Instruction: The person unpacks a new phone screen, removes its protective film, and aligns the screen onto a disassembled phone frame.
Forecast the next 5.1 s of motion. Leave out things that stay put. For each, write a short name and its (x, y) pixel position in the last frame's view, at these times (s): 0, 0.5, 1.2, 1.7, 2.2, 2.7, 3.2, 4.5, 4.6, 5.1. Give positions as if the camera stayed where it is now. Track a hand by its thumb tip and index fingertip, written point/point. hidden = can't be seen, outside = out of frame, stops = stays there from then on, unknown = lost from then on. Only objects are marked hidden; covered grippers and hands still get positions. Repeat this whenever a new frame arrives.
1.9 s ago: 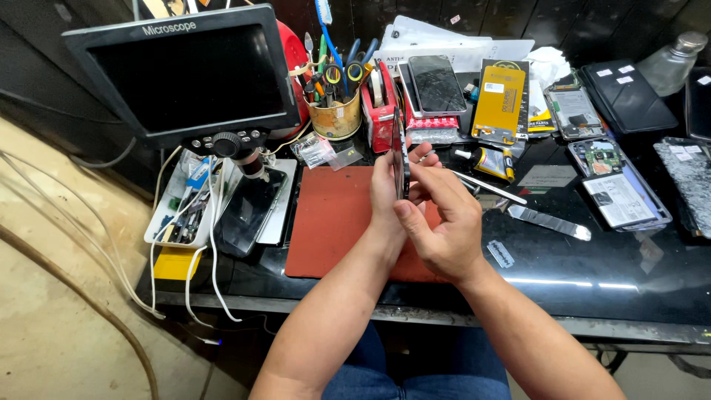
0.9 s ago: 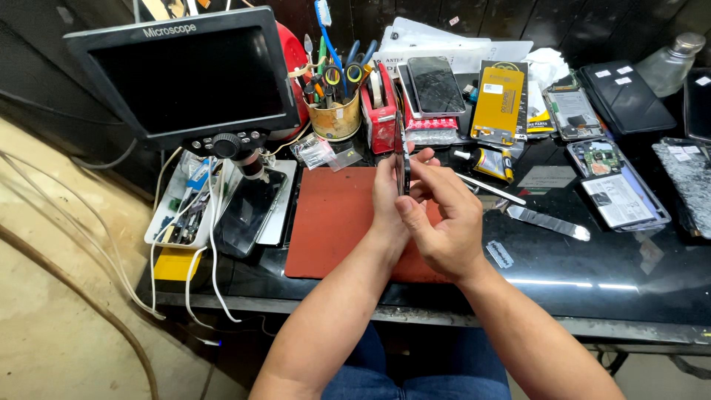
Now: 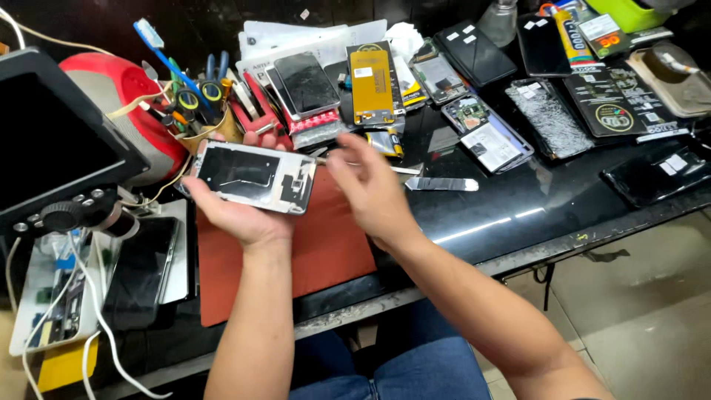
disassembled phone frame: (253, 177) (265, 178) (277, 181) (279, 182) (273, 171) (276, 170) (247, 164) (280, 173) stops
new phone screen with gold back: (372, 87) (372, 87) (366, 85) (399, 61) (328, 111) (319, 137) (340, 125) (292, 168) (292, 168) (289, 173)
left hand: (190, 174)/(215, 138) (191, 176)/(244, 138) (220, 157)/(263, 137) (222, 157)/(278, 135) (238, 157)/(256, 130) (245, 156)/(257, 133) (218, 171)/(201, 139) (267, 169)/(278, 123) (269, 170)/(280, 125) (264, 175)/(291, 137)
right hand: (332, 161)/(340, 138) (287, 356)/(299, 380) (350, 103)/(388, 73) (401, 65)/(385, 46) (325, 157)/(342, 94) (303, 171)/(330, 108) (312, 180)/(354, 106) (304, 202)/(300, 129) (304, 202)/(299, 133) (295, 208)/(285, 148)

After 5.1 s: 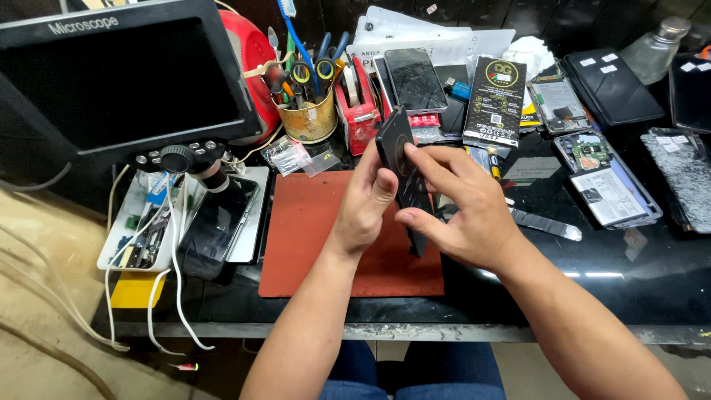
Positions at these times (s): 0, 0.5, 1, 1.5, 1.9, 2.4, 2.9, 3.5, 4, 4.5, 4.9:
disassembled phone frame: (393, 178) (368, 181) (361, 181) (359, 180) (361, 183) (361, 183) (359, 183) (370, 189) (367, 187) (367, 186) (360, 183)
new phone screen with gold back: (404, 178) (371, 177) (364, 176) (363, 176) (365, 178) (365, 180) (363, 179) (375, 186) (373, 184) (372, 182) (364, 179)
left hand: (388, 176)/(411, 140) (324, 138)/(375, 134) (320, 138)/(371, 139) (319, 138)/(369, 140) (320, 137)/(370, 143) (321, 138)/(373, 145) (316, 138)/(371, 140) (326, 149)/(382, 134) (333, 139)/(370, 133) (339, 140)/(378, 142) (324, 136)/(373, 146)
right hand: (397, 216)/(407, 150) (418, 212)/(395, 177) (394, 226)/(386, 206) (387, 226)/(386, 208) (398, 224)/(392, 207) (395, 222)/(389, 208) (389, 225)/(382, 215) (400, 223)/(379, 190) (400, 210)/(388, 190) (386, 216)/(378, 200) (383, 231)/(381, 221)

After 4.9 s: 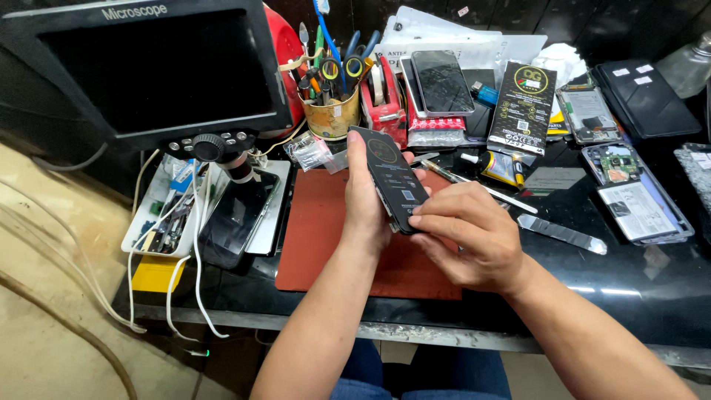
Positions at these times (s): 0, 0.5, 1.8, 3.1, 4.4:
left hand: (354, 134)/(400, 146) (349, 138)/(403, 149) (345, 140)/(407, 146) (350, 140)/(392, 151) (384, 137)/(399, 147)
right hand: (412, 232)/(411, 222) (413, 230)/(418, 211) (421, 222)/(424, 214) (416, 231)/(414, 224) (417, 221)/(416, 180)

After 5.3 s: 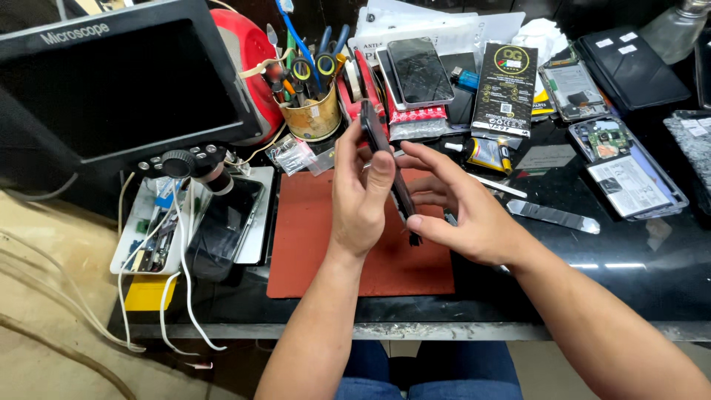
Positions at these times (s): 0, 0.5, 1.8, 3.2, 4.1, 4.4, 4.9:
disassembled phone frame: (388, 172) (377, 163) (335, 182) (331, 179) (302, 176) (319, 177) (327, 191)
new phone screen with gold back: (393, 173) (425, 134) (522, 242) (519, 219) (394, 187) (396, 239) (402, 248)
left hand: (384, 156)/(365, 117) (368, 176)/(348, 108) (290, 246)/(288, 128) (309, 233)/(296, 130) (232, 193)/(282, 113) (250, 148)/(319, 111) (267, 153)/(331, 126)
right hand: (408, 227)/(403, 147) (421, 211)/(445, 118) (451, 256)/(499, 153) (444, 242)/(507, 151) (427, 212)/(410, 210) (419, 215)/(402, 211) (428, 166)/(422, 154)

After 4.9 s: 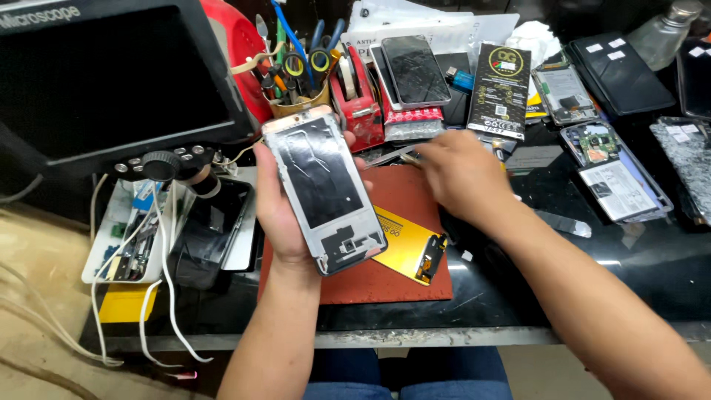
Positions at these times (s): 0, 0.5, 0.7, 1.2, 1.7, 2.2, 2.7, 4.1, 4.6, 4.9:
disassembled phone frame: (324, 189) (327, 193) (330, 195) (352, 200) (353, 204) (344, 199) (336, 190) (334, 188) (340, 191) (343, 193)
new phone screen with gold back: (400, 243) (400, 243) (400, 243) (400, 243) (400, 243) (400, 243) (378, 240) (424, 155) (450, 135) (466, 127)
metal tweezers: (389, 157) (373, 131) (403, 137) (404, 170) (408, 170) (413, 191) (412, 206) stops
left hand: (260, 148)/(328, 120) (261, 155)/(339, 132) (269, 157)/(343, 134) (301, 168)/(368, 149) (295, 165)/(376, 155) (279, 156)/(325, 132) (277, 163)/(323, 141) (273, 159)/(329, 144) (278, 155)/(331, 146) (283, 155)/(331, 145)
right hand: (424, 162)/(417, 150) (384, 139)/(377, 132) (415, 154)/(415, 131) (422, 186)/(399, 164) (419, 179)/(404, 161) (414, 199)/(408, 185) (377, 246)/(395, 214) (458, 124)/(403, 134) (486, 119)/(439, 106) (502, 118)/(459, 93)

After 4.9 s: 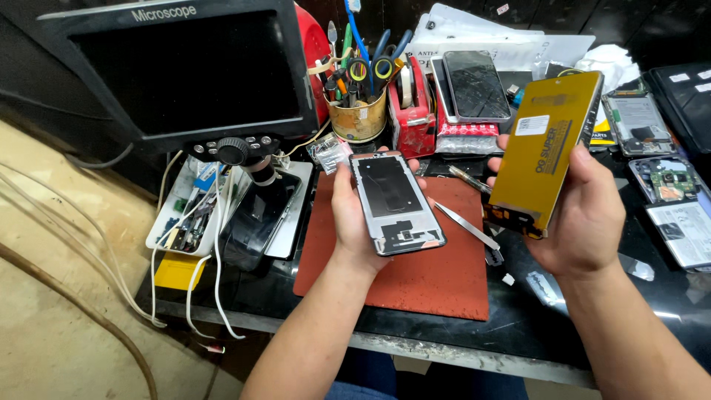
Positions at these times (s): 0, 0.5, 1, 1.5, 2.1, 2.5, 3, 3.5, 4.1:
disassembled phone frame: (397, 202) (398, 199) (370, 189) stops
new phone screen with gold back: (542, 153) (549, 152) (521, 162) (520, 161) stops
left hand: (344, 158)/(392, 154) (354, 154)/(395, 161) (325, 160)/(371, 154) (329, 161)/(377, 153) (330, 159)/(383, 150) (329, 162)/(381, 150) stops
right hand: (580, 148)/(533, 117) (569, 150)/(547, 122) (541, 156)/(523, 133) (537, 157)/(524, 131) (536, 159)/(526, 131) (535, 160)/(527, 129) (535, 160)/(523, 132) stops

